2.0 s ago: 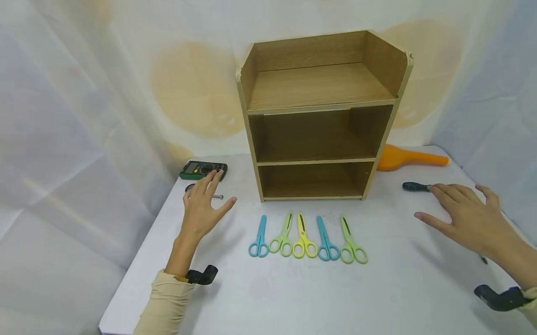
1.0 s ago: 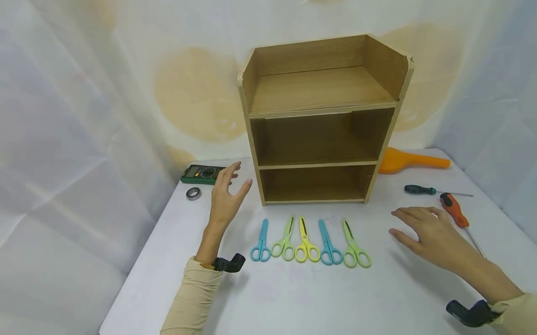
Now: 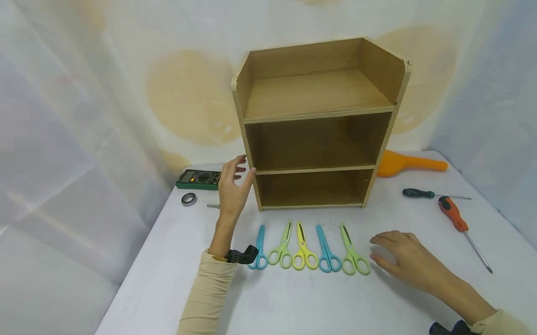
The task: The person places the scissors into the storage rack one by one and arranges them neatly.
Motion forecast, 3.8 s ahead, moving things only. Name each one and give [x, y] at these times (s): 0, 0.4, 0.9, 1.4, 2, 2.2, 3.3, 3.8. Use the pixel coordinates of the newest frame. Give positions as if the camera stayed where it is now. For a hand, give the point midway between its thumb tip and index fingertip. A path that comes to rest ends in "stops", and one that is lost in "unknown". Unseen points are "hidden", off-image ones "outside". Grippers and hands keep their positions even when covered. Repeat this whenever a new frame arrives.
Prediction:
light green scissors: [352, 253] [352, 253] [352, 253] [351, 255] [357, 242] [353, 237] [315, 178] [296, 155]
right hand: [371, 251] [365, 258] [364, 265] [366, 264] [374, 252] [371, 248] [339, 189] [317, 163]

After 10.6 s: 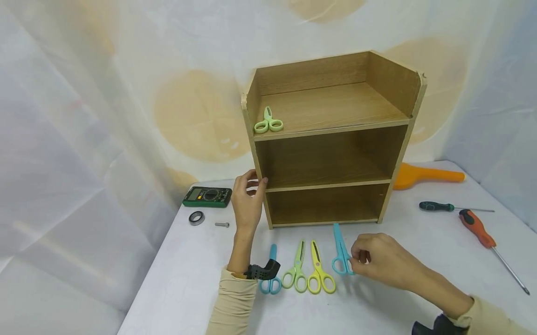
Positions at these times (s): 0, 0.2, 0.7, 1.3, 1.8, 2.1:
blue scissors: [342, 253] [341, 244] [336, 224] [322, 207] [317, 181] [312, 166]
right hand: [355, 263] [354, 254] [349, 235] [336, 219] [334, 192] [329, 175]

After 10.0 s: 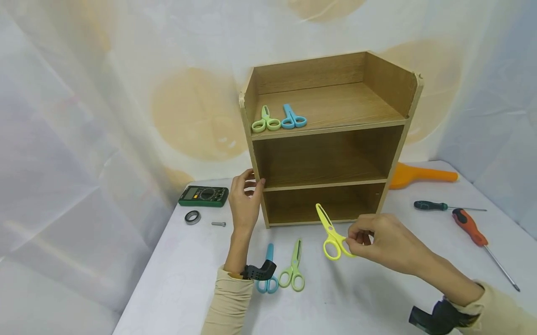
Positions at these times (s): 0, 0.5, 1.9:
yellow scissors: [332, 234] [340, 215] [333, 140]
right hand: [351, 245] [360, 226] [354, 150]

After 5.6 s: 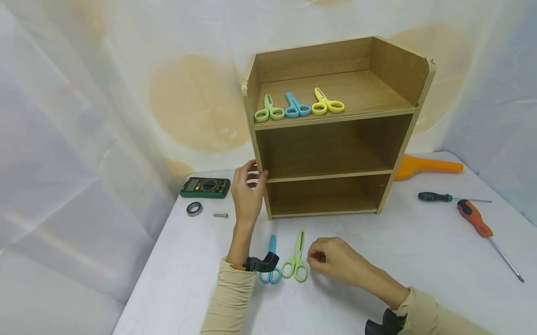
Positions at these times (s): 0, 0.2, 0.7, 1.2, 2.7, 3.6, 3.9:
light green scissors: [296, 259] [296, 259] [296, 259] [297, 260] [322, 249] [353, 218] [363, 201]
right hand: [311, 261] [310, 265] [307, 269] [310, 270] [339, 259] [370, 230] [384, 215]

